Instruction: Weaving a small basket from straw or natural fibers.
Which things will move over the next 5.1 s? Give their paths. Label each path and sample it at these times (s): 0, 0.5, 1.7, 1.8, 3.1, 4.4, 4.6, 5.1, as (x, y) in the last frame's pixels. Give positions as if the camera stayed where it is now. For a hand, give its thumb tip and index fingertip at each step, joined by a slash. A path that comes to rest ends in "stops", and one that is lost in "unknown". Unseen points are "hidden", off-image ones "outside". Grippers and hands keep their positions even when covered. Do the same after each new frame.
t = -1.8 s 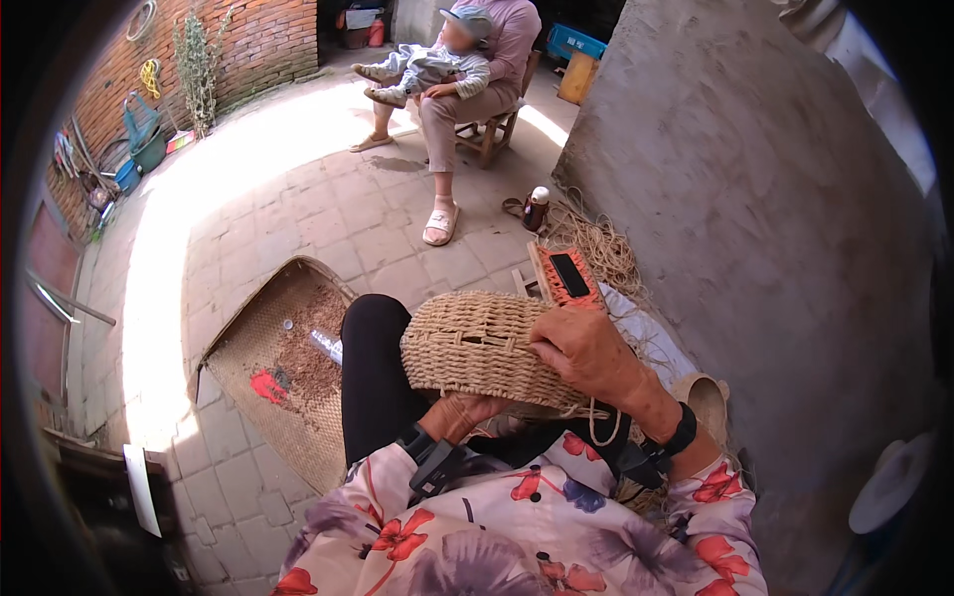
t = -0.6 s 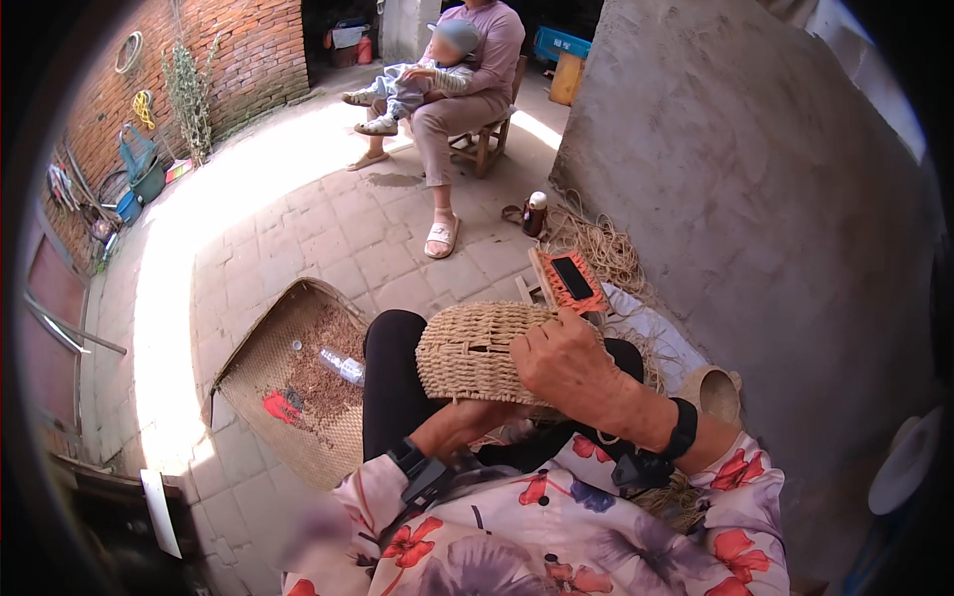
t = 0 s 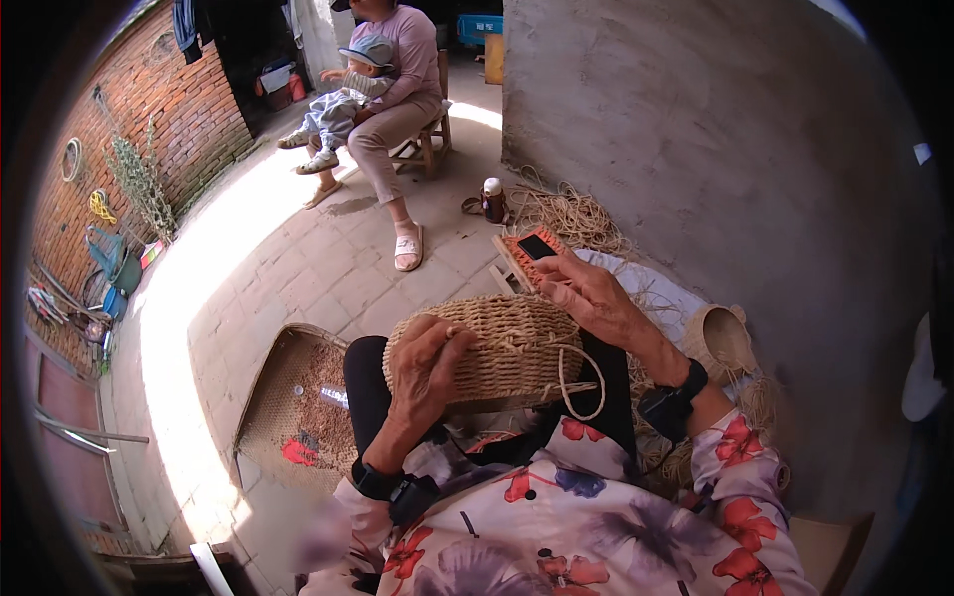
oval woven straw basket: (486, 349) (493, 354) (494, 353) (493, 353) (440, 360) (453, 377) (451, 371) (455, 367)
twisted straw cord: (574, 372) (335, 362) (462, 348) (462, 349) (402, 442) (432, 443) stops
left hand: (469, 343)/(466, 338) (235, 345)/(239, 340) (418, 359)/(413, 342) (438, 363)/(431, 350) (492, 449)/(502, 448) (498, 409)/(501, 385) (482, 392)/(493, 368) (480, 375)/(496, 354)
right hand: (548, 289)/(546, 275) (550, 310)/(533, 298) (545, 310)/(530, 295) (544, 312)/(528, 298) (518, 317)/(496, 319) (511, 373)/(515, 362) (506, 363)/(513, 353) (503, 339)/(503, 326)

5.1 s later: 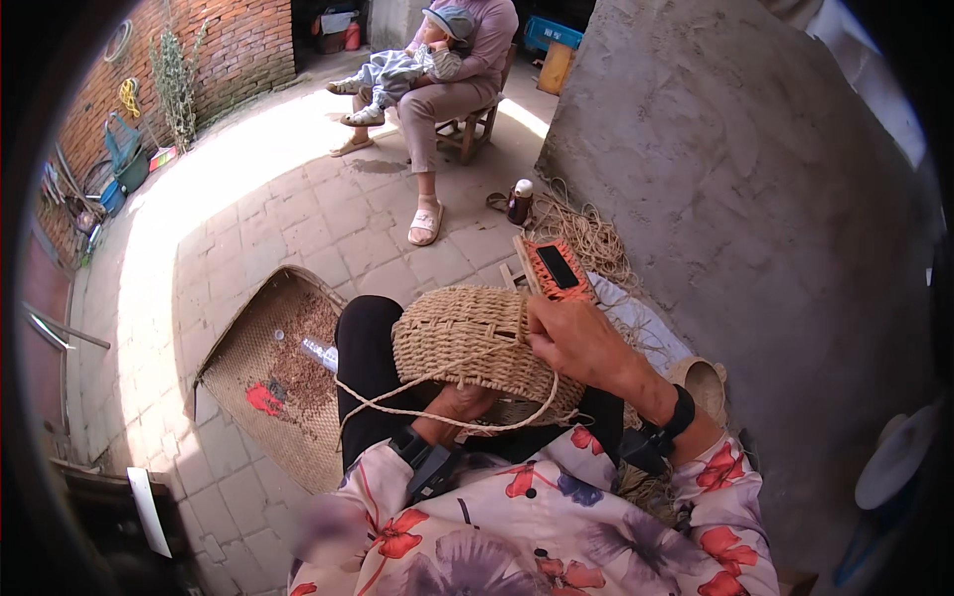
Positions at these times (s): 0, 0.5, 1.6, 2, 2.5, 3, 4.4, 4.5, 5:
twisted straw cord: (440, 419) (442, 414) (431, 399) (481, 393) (472, 405) (471, 405) (460, 400) stops
left hand: (493, 364)/(509, 349) (488, 376)/(494, 358) (494, 368)/(508, 349) (498, 393)/(513, 379) (500, 389)/(508, 377) (500, 390)/(510, 369) unknown
right hand: (536, 334)/(539, 322) (544, 329)/(549, 324) (573, 343)/(572, 339) (641, 309)/(638, 307) (567, 349)/(572, 341) (565, 341)/(573, 330) (562, 345)/(562, 338) (564, 344)/(566, 338) (555, 347)/(564, 339)

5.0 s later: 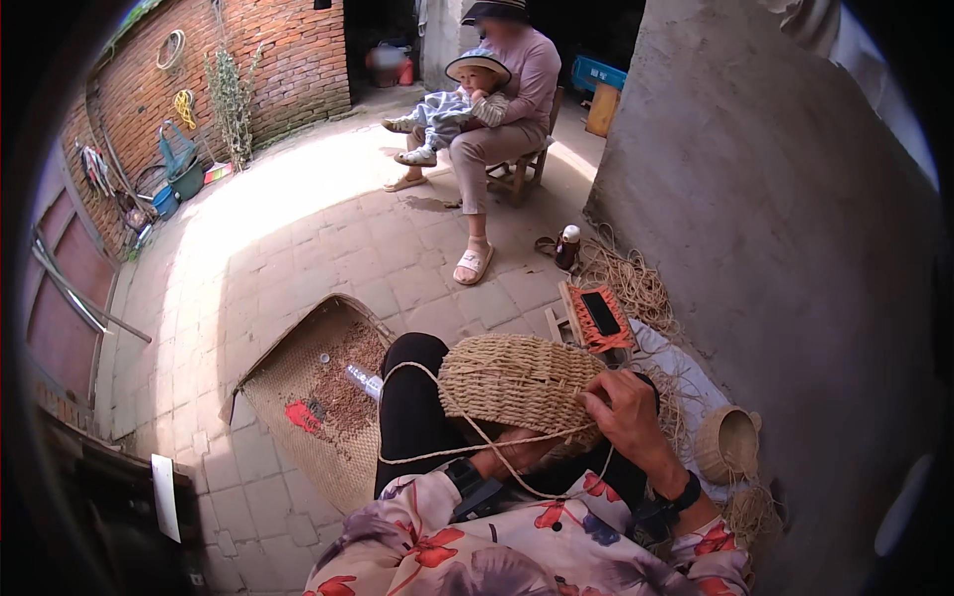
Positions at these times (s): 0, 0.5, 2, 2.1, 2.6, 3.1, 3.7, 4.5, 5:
oval woven straw basket: (519, 384) (532, 379) (522, 388) (530, 392) (530, 392) (530, 392) (539, 395) (518, 389) (576, 385)
twisted straw cord: (492, 446) (458, 454) (448, 459) (463, 459) (524, 336) (604, 472) (650, 417) (433, 365) hidden
left hand: (555, 441)/(562, 429) (582, 439)/(596, 422) (339, 512)/(336, 518) (323, 473)/(322, 479) (549, 352)/(548, 366) (416, 296)/(417, 263) (551, 365)/(549, 361) (498, 447)/(517, 435) (587, 375)/(598, 374)
right hand: (585, 399)/(594, 392) (600, 397)/(604, 394) (579, 380)/(580, 384) (591, 367)/(587, 379) (615, 345)/(607, 285) (617, 423)/(616, 414) (658, 424)/(663, 413) (633, 405)/(639, 395) (659, 452)/(686, 428)

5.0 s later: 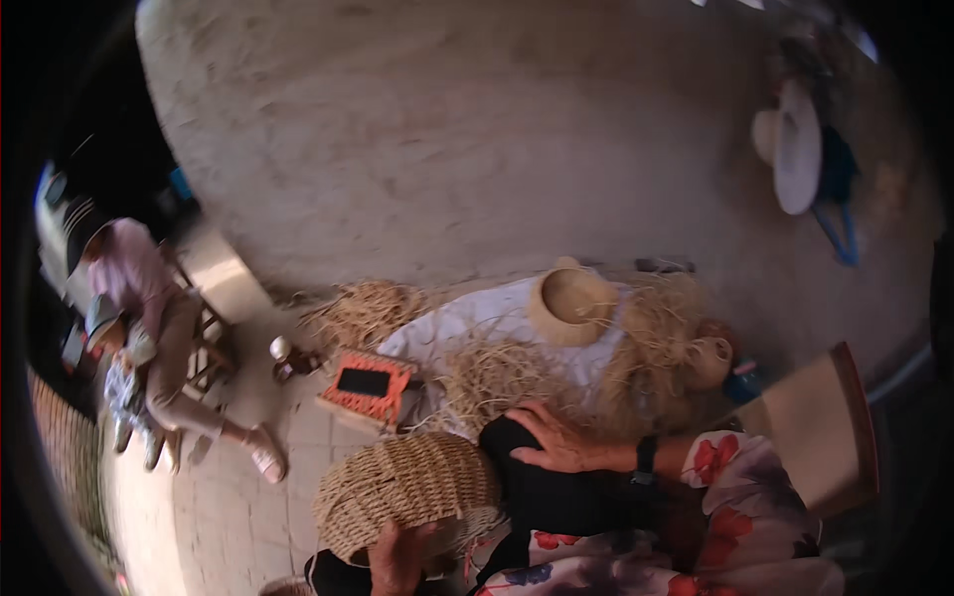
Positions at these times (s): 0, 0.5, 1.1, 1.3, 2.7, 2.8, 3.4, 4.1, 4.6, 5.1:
oval woven straw basket: (407, 493) (493, 380) hidden hidden hidden hidden hidden hidden hidden hidden
left hand: (392, 521)/(400, 495) (482, 428)/(473, 426) (551, 438)/(543, 445) unknown
right hand: (521, 453)/(517, 409) (657, 379)/(648, 362) (681, 469)/(667, 456) (711, 465)/(695, 464) (684, 468)/(689, 450) (684, 468)/(689, 450) (758, 442)/(757, 438) (708, 460)/(717, 444) (697, 468)/(710, 447) (696, 466)/(708, 446)

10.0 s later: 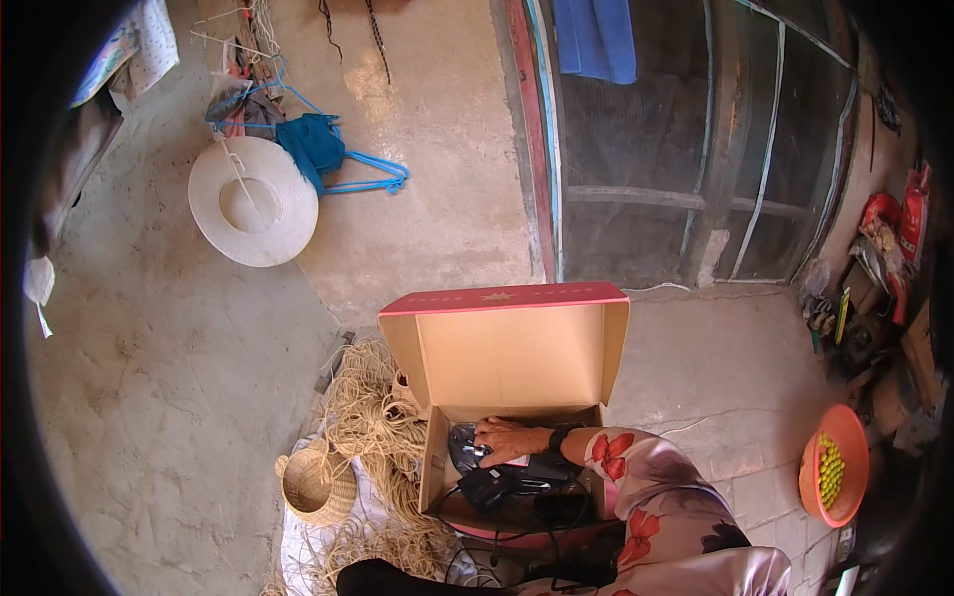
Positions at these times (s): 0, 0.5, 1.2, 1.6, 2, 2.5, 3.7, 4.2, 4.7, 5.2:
right hand: (487, 467)/(479, 447) (486, 465)/(479, 446) (487, 465)/(481, 446) (423, 507)/(407, 497) outside outside (249, 555)/(252, 560) (292, 512)/(278, 510) outside outside

